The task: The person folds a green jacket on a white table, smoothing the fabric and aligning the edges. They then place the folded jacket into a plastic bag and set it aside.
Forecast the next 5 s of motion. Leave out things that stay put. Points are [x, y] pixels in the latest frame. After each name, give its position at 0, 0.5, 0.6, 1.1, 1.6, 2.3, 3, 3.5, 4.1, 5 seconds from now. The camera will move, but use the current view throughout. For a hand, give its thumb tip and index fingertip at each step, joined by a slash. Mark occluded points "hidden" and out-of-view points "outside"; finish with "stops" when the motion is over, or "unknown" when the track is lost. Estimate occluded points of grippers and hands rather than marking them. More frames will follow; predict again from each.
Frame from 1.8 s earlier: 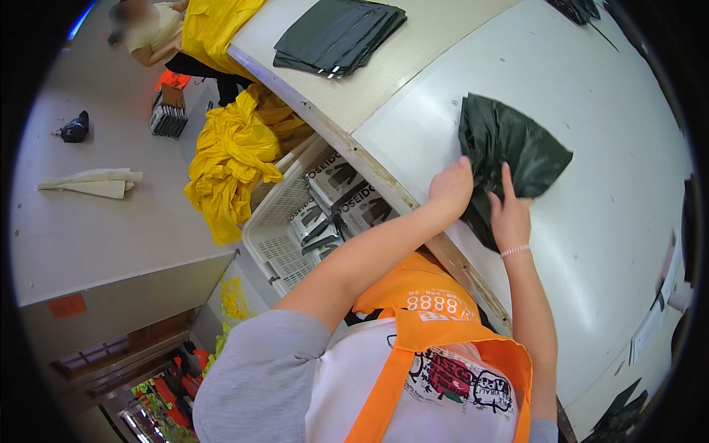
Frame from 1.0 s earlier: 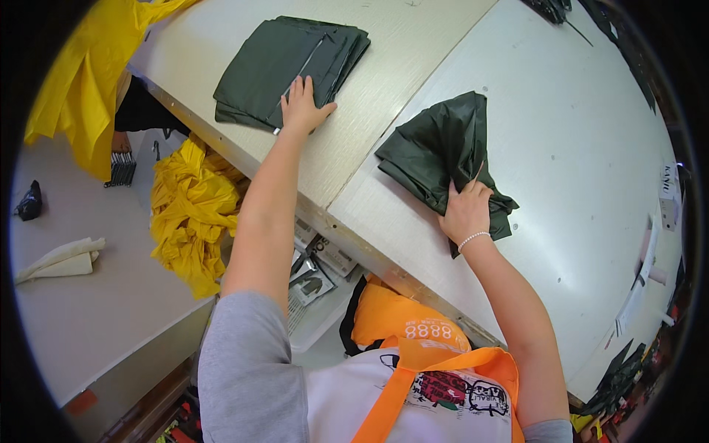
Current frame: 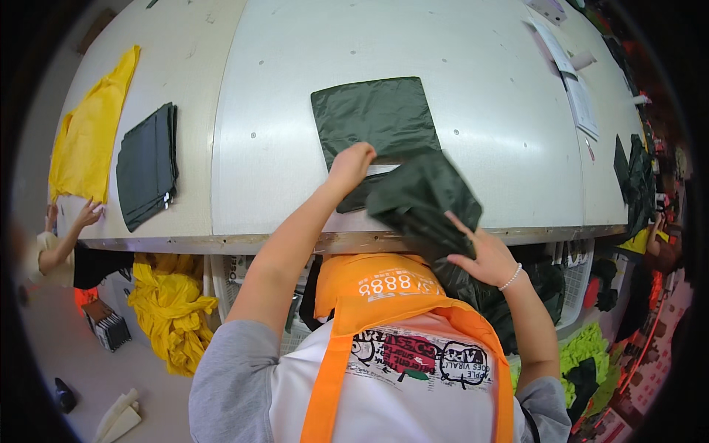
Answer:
dark green folded jacket: [427, 205] [390, 187] [391, 185] [412, 196] [409, 189] [405, 179] [368, 181] [380, 186] [388, 169] [466, 143]
green packaging bag with printed front: [373, 124] [362, 119] [366, 114] [359, 137] [381, 130] [423, 105] [395, 116] [404, 123] [397, 118] [432, 124]
left hand: [373, 155]/[372, 152] [326, 156]/[317, 139] [324, 169]/[307, 155] [388, 223]/[380, 219] [426, 193]/[429, 187] [382, 196]/[386, 162] [392, 182]/[378, 161] [386, 184]/[386, 175] [377, 182]/[379, 173] [432, 165]/[462, 142]
right hand: [450, 258]/[449, 212] [407, 201]/[404, 167] [404, 196]/[404, 165] [400, 183]/[402, 164] [390, 191]/[388, 178] [423, 130]/[426, 123] [391, 160]/[392, 151] [384, 128]/[391, 111] [393, 204]/[391, 184] [430, 182]/[422, 182]

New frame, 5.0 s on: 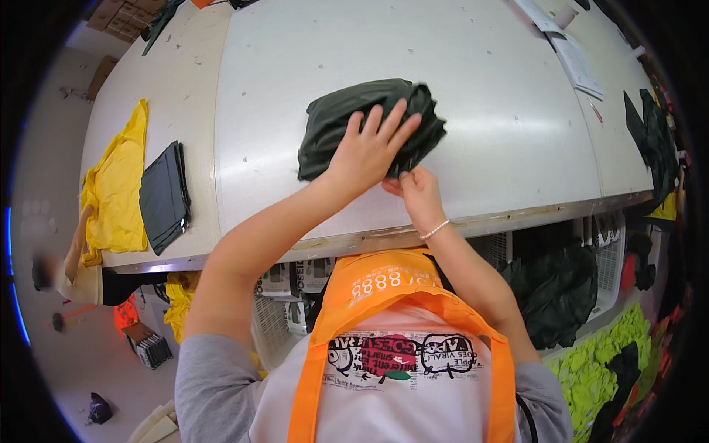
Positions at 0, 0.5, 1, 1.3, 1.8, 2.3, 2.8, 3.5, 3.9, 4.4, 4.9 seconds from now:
dark green folded jacket: [421, 127] [438, 135] [449, 120] [445, 134] [431, 154] [459, 147] [467, 151] [480, 149] hidden hidden hidden
green packaging bag with printed front: [352, 120] [370, 115] [383, 121] [393, 119] [411, 127] [430, 127] [443, 138] [449, 147] [442, 152] [437, 167] [441, 178]
left hand: [392, 158]/[415, 127] [405, 150]/[423, 113] [422, 135]/[426, 100] [421, 147]/[442, 123] [458, 160]/[470, 143] [446, 207]/[443, 155] [455, 209]/[456, 199] [482, 203]/[481, 190] [488, 173]/[492, 146] [476, 149]/[476, 128] [465, 151]/[469, 135]
right hand: [400, 176]/[392, 177] [418, 176]/[412, 179] [428, 166]/[427, 165] [451, 176]/[457, 171] [450, 205]/[449, 197] [452, 189]/[451, 190] [468, 216]/[472, 216] [489, 203]/[493, 203] [499, 179]/[501, 165] [493, 155]/[494, 143] [478, 153]/[477, 151]

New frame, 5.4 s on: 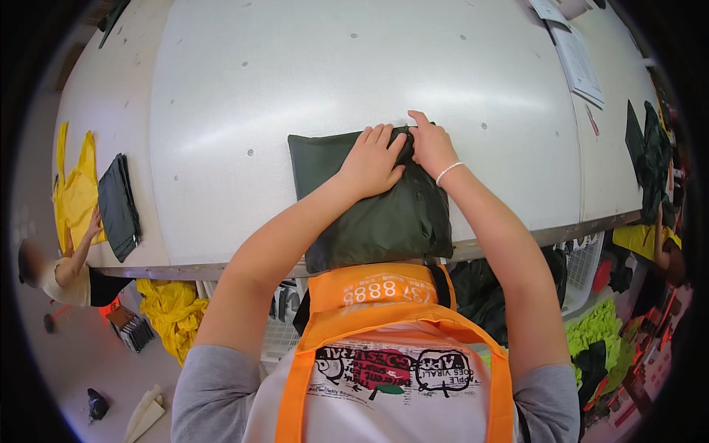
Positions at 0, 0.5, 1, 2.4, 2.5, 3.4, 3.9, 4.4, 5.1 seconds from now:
green packaging bag with printed front: [374, 208] [376, 204] [373, 205] [310, 329] [300, 354] hidden hidden hidden hidden
dark green hooded jacket: hidden hidden hidden hidden hidden [521, 316] [532, 287] [542, 284] [601, 377]
left hand: [399, 162]/[401, 134] [394, 123]/[394, 124] [414, 145]/[389, 134] [300, 358]/[279, 355] [295, 376]/[277, 376] [321, 292]/[318, 286] [502, 235]/[512, 211] [500, 237]/[512, 216] [543, 316]/[545, 311]
right hand: [411, 132]/[412, 136] [408, 130]/[406, 129] [416, 167]/[415, 166] [343, 309]/[333, 270] [318, 340]/[297, 302] [442, 310]/[442, 308] [518, 276]/[521, 275] [517, 293]/[517, 289] [541, 413]/[544, 390]

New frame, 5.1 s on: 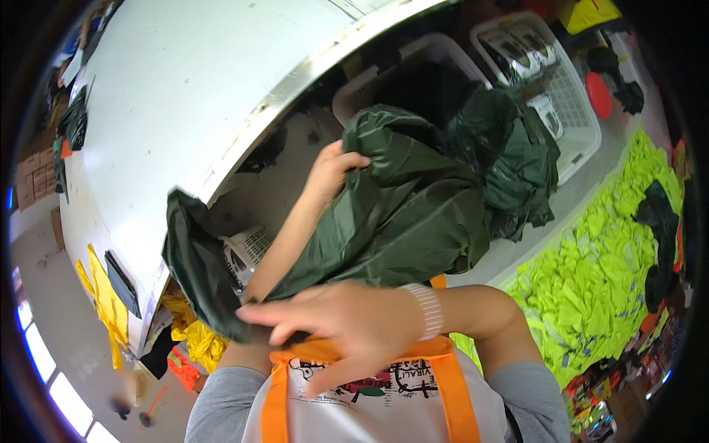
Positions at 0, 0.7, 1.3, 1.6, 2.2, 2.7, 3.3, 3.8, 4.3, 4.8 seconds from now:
dark green hooded jacket: [393, 216] [239, 197] [227, 72] [151, 265] [125, 256] [270, 103] [294, 87] [273, 131] [283, 115] [57, 322]
left hand: [371, 168]/[381, 159] [220, 286]/[193, 269] [199, 231]/[187, 193] [163, 191]/[150, 166] [98, 269]/[80, 284] [195, 196]/[153, 174] [192, 134]/[214, 111] [200, 219]/[184, 180] [213, 188]/[211, 170] unknown
right hand: [310, 364]/[264, 301] outside unknown

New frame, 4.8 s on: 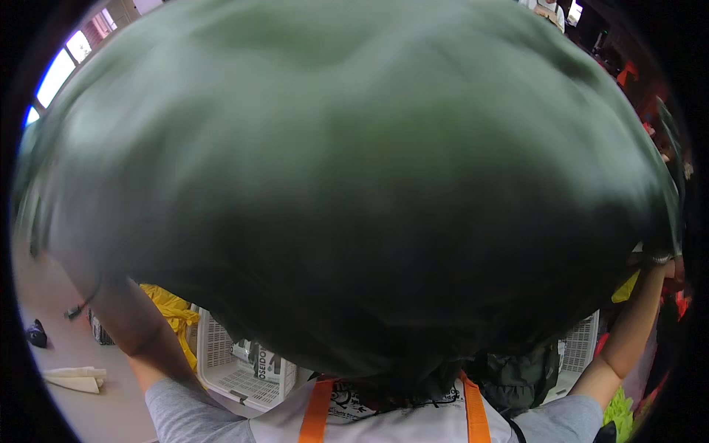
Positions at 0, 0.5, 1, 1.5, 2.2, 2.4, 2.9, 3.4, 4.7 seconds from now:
dark green hooded jacket: [354, 188] [382, 175] [385, 176] [380, 173] [383, 179] [381, 179] [376, 176] [381, 181] [383, 166]
left hand: [59, 139]/[77, 127] [315, 105]/[304, 114] [324, 128]/[319, 136] [332, 168]/[324, 172] [367, 169]/[385, 167] [363, 164]/[373, 164] [391, 156]/[400, 159] [364, 157]/[345, 139] [380, 166]/[380, 155]
right hand: [649, 160]/[642, 155] [452, 112]/[463, 118] [443, 121]/[445, 124] [423, 169]/[420, 172] [402, 133]/[403, 142] [424, 135]/[427, 139] [384, 174]/[384, 181] [441, 169]/[434, 156] [436, 123]/[438, 106]

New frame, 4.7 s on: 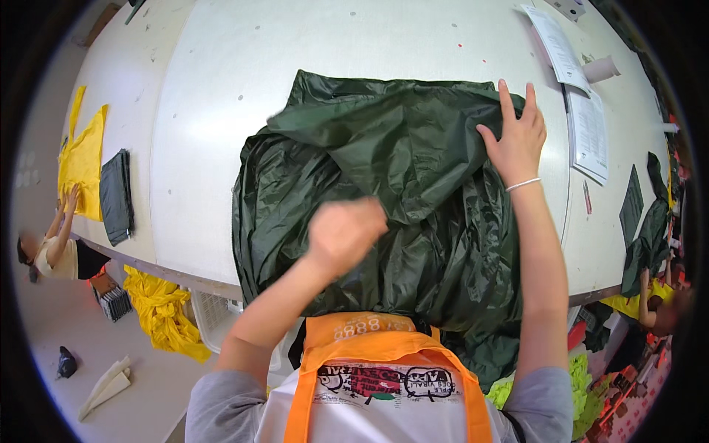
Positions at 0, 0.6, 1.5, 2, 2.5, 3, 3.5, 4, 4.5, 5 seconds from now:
dark green hooded jacket: [382, 194] [397, 207] [387, 201] [379, 199] [390, 193] [391, 190] [391, 194] stops
left hand: [374, 223]/[376, 211] [302, 117]/[285, 123] [410, 224]/[418, 182] [293, 164]/[281, 158] [373, 153]/[382, 126] [389, 169]/[403, 149] [389, 172]/[408, 153] [394, 160]/[396, 158] [385, 197]/[384, 185] [383, 184]/[389, 171]
right hand: [487, 122]/[500, 92] [398, 259]/[402, 248] [473, 148]/[474, 133] [456, 184]/[478, 165] [422, 169]/[419, 139] [410, 256]/[407, 197] [427, 198]/[419, 178] [409, 176]/[421, 188] [400, 191]/[406, 178] [398, 168]/[401, 161]

